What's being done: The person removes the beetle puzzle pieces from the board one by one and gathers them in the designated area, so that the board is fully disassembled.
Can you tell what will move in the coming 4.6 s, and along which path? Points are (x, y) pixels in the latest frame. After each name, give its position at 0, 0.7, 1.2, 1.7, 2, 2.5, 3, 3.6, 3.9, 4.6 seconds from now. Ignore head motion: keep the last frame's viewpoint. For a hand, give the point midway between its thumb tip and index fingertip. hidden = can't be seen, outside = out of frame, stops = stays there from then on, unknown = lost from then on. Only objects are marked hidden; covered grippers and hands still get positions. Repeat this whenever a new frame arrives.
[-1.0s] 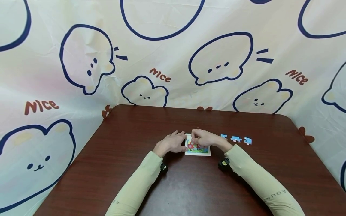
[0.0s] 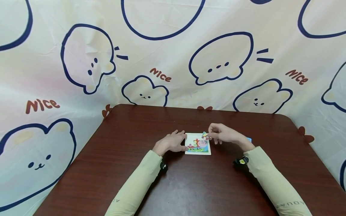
yellow and red puzzle piece: (205, 136) (220, 142) (225, 145) stops
right hand: (205, 135) (219, 140) (224, 143) (224, 144) (219, 142) (205, 138) (197, 139) (196, 143) stops

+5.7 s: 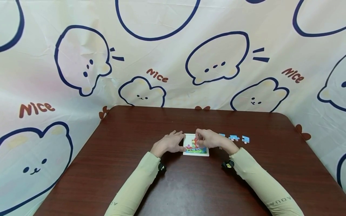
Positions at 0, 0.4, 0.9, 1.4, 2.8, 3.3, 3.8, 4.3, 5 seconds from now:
red and orange puzzle piece: (196, 142) (196, 141) (208, 139) (219, 138) (236, 147) stops
right hand: (193, 142) (193, 140) (205, 137) (217, 136) (234, 145) (231, 140) (216, 136) (206, 136) (199, 141)

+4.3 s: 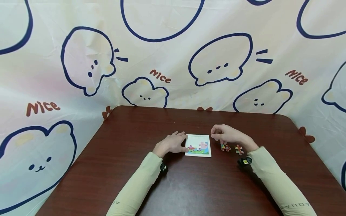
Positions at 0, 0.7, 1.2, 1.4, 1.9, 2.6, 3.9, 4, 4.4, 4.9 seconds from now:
pink puzzle piece: (204, 145) (204, 145) (203, 145) (204, 145) (204, 145) (204, 145) (215, 141) (217, 140) (225, 139) (236, 142)
right hand: (208, 137) (201, 142) (202, 145) (203, 146) (202, 145) (202, 146) (211, 143) (214, 143) (223, 142) (233, 144)

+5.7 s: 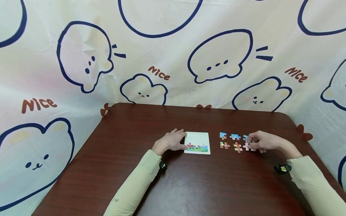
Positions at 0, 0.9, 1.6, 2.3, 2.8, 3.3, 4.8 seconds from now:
right hand: (244, 147) (244, 145) (221, 139) (203, 141) (193, 144) (189, 148) (189, 149)

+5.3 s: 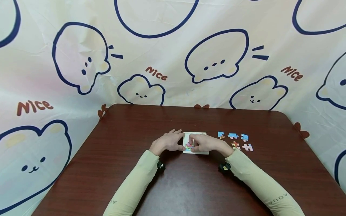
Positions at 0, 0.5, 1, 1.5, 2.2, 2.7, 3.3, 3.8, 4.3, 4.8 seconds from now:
pink and green corner puzzle piece: (189, 146) (189, 147) (189, 146) (191, 146) (205, 145) (216, 148) (222, 152) stops
right hand: (188, 148) (187, 148) (188, 146) (190, 146) (201, 146) (214, 147) (221, 150) stops

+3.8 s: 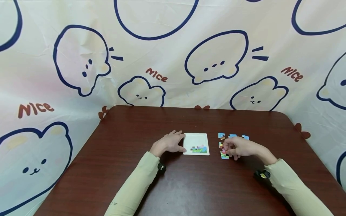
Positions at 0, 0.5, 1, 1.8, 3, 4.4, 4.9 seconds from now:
right hand: (223, 152) (222, 153) (222, 152) (203, 147) (194, 151) (194, 149) (194, 148)

